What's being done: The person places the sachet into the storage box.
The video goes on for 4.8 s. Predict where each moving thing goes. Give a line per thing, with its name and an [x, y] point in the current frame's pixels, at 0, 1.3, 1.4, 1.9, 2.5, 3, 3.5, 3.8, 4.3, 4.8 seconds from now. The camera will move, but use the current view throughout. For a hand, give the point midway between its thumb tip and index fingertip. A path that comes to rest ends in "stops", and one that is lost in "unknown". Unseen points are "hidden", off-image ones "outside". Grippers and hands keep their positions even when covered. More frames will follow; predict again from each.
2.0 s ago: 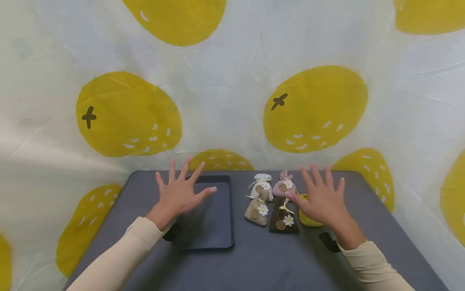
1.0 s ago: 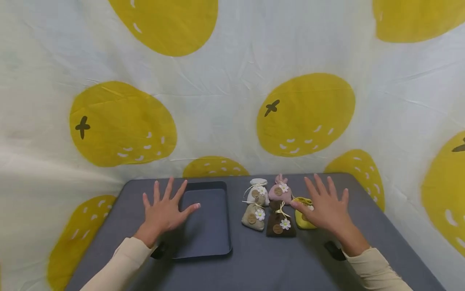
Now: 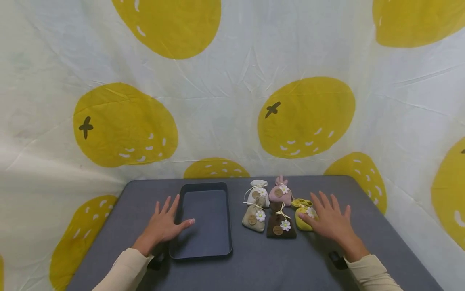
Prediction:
yellow sachet: [304, 217] [306, 217] [306, 216] [300, 205] [280, 193] [262, 188] [244, 185] [235, 184] [217, 182] [205, 183]
left hand: [189, 209] [180, 219] stops
right hand: [311, 204] [315, 217] [315, 216] [309, 206] [290, 193] [273, 188] [254, 185] [244, 183] [226, 183] [214, 183]

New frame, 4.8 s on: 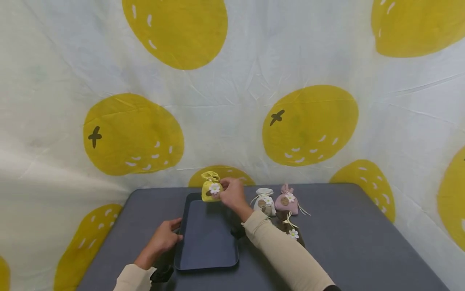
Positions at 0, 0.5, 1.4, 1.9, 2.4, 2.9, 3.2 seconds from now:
yellow sachet: [211, 190] [206, 190] [200, 196] [198, 198] [196, 200] stops
right hand: [220, 190] [214, 190] [208, 196] [207, 198] [205, 199] [206, 201] [216, 188]

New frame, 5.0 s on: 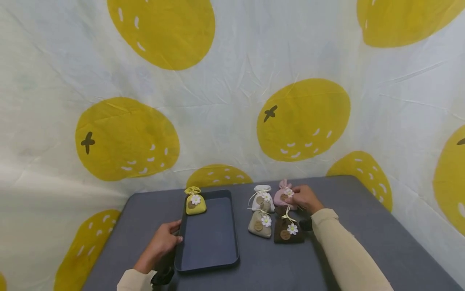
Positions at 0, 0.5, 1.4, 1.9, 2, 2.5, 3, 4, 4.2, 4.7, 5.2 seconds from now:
pink sachet: [285, 196] [285, 196] [280, 187] [271, 183] [270, 182] [258, 181] [247, 181] [231, 183] [228, 182] [220, 186] [216, 190]
right hand: [294, 200] [296, 197] [292, 187] [281, 182] [281, 182] [268, 182] [257, 182] [243, 183] [241, 183] [235, 187] [230, 191]

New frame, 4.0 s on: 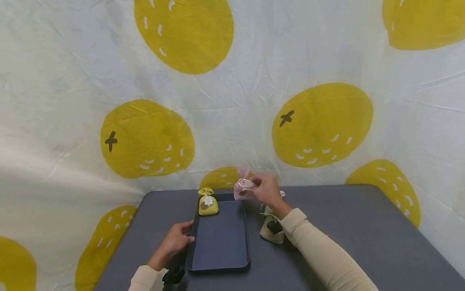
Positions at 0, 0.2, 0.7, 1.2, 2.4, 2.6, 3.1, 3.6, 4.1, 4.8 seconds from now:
pink sachet: [243, 186] [240, 182] [233, 186] [229, 190] [228, 194] [227, 198] [234, 199] stops
right hand: [256, 187] [253, 187] [247, 191] [242, 194] [239, 198] [238, 201] [242, 194] [289, 202] [307, 234] [308, 236]

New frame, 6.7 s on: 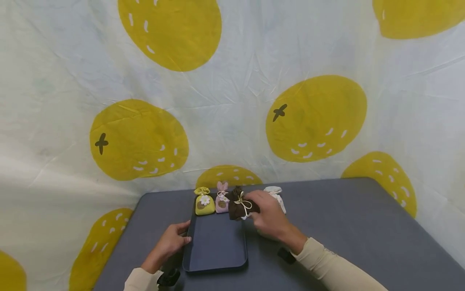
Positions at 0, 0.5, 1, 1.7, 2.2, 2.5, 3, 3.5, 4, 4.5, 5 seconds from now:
dark brown sachet: [240, 205] [225, 204] [209, 200] [201, 200] [201, 202] [200, 205] [202, 207] [201, 212] stops
right hand: [254, 206] [239, 204] [224, 200] [213, 198] [210, 204] [210, 206] [210, 209] [210, 213] [220, 209] [257, 198] [286, 218]

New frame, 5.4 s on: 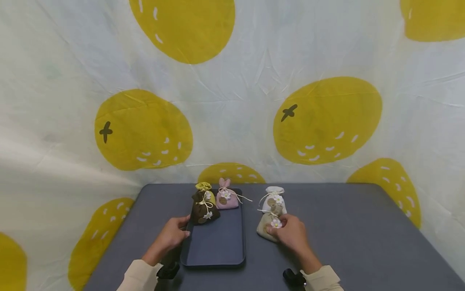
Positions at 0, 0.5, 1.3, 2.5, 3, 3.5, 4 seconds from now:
beige sachet: [269, 226] [269, 225] [267, 214] [243, 202] [233, 199] [228, 200] [226, 203]
right hand: [277, 226] [280, 226] [278, 217] [254, 206] [244, 204] [239, 204] [236, 205]

